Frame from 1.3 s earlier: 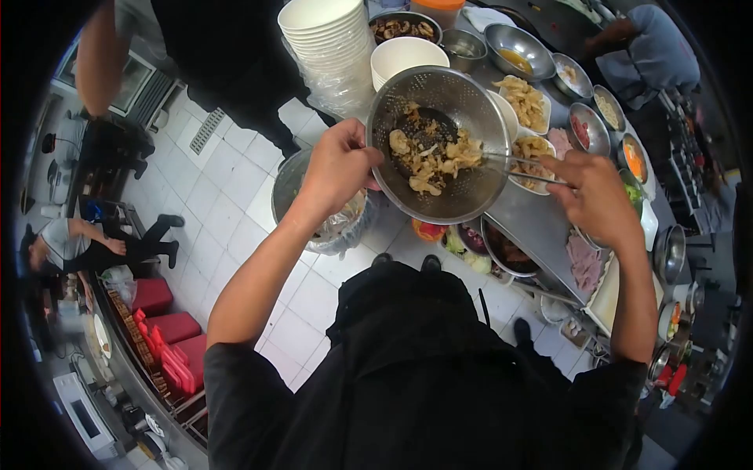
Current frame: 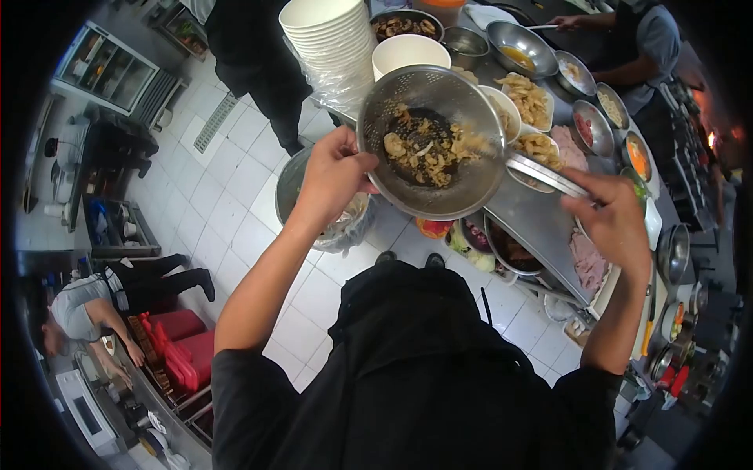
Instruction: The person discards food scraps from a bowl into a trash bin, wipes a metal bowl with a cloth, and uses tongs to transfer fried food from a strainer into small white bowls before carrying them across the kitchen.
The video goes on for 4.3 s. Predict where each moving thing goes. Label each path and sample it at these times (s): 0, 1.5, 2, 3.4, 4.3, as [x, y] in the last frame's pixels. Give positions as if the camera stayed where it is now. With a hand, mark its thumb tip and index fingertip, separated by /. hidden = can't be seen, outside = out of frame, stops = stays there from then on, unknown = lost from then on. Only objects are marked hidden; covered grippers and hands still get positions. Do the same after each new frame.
perforated metal strainer: [432, 142] [410, 154] [541, 34] [524, 44] [524, 44]
metal tongs: [537, 172] [538, 129] [634, 213] [570, 113] [568, 137]
round white paper bowl of fried food: [504, 115] [504, 115] [504, 115] [504, 115] [486, 113]
left hand: [376, 154]/[367, 150] [346, 169]/[342, 164] [522, 32]/[515, 30] [469, 114]/[449, 118] [462, 122]/[455, 125]
right hand: [570, 200]/[570, 171] [559, 158]/[567, 138] [629, 244]/[633, 237] [576, 127]/[582, 124] [577, 167]/[582, 159]

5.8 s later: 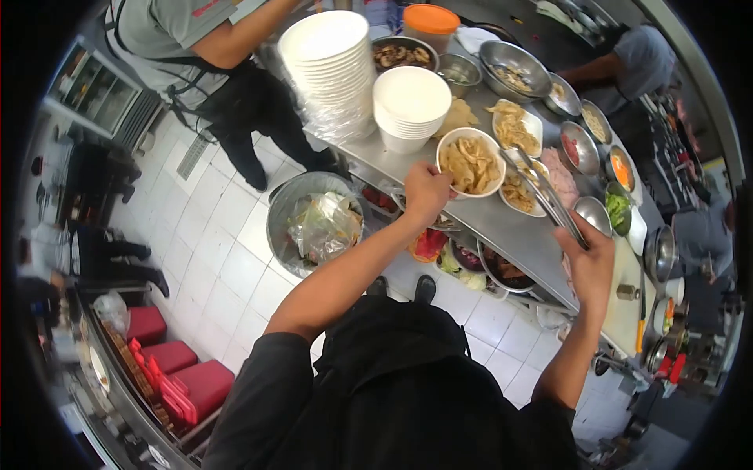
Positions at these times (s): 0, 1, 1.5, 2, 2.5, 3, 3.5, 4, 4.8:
metal tongs: [544, 194] [373, 249] [227, 332] [327, 294] [539, 130] [551, 133] [587, 167] [575, 201] [580, 234]
round white paper bowl of fried food: [471, 162] [203, 401] outside hidden hidden hidden hidden hidden hidden
square white bowl of fried food: [516, 128] [516, 128] [516, 128] [516, 128] [516, 128] [516, 128] [516, 128] [519, 129] [509, 151]
square white bowl of fried food: [525, 189] [525, 189] [525, 189] [525, 189] [525, 189] [525, 189] [525, 189] [525, 189] [536, 229]
left hand: [446, 171]/[439, 170] [218, 380]/[217, 381] outside [196, 447]/[195, 444] [435, 210]/[431, 194] [503, 142]/[492, 124] [494, 130]/[485, 126] [498, 126]/[498, 128] [478, 164]/[478, 161]
right hand: [557, 229]/[565, 213] [407, 270]/[399, 247] [247, 350]/[251, 330] [330, 321]/[330, 307] [555, 150]/[560, 136] [572, 150]/[577, 145] [595, 190]/[598, 185] [553, 217]/[553, 224] [552, 250]/[554, 244]

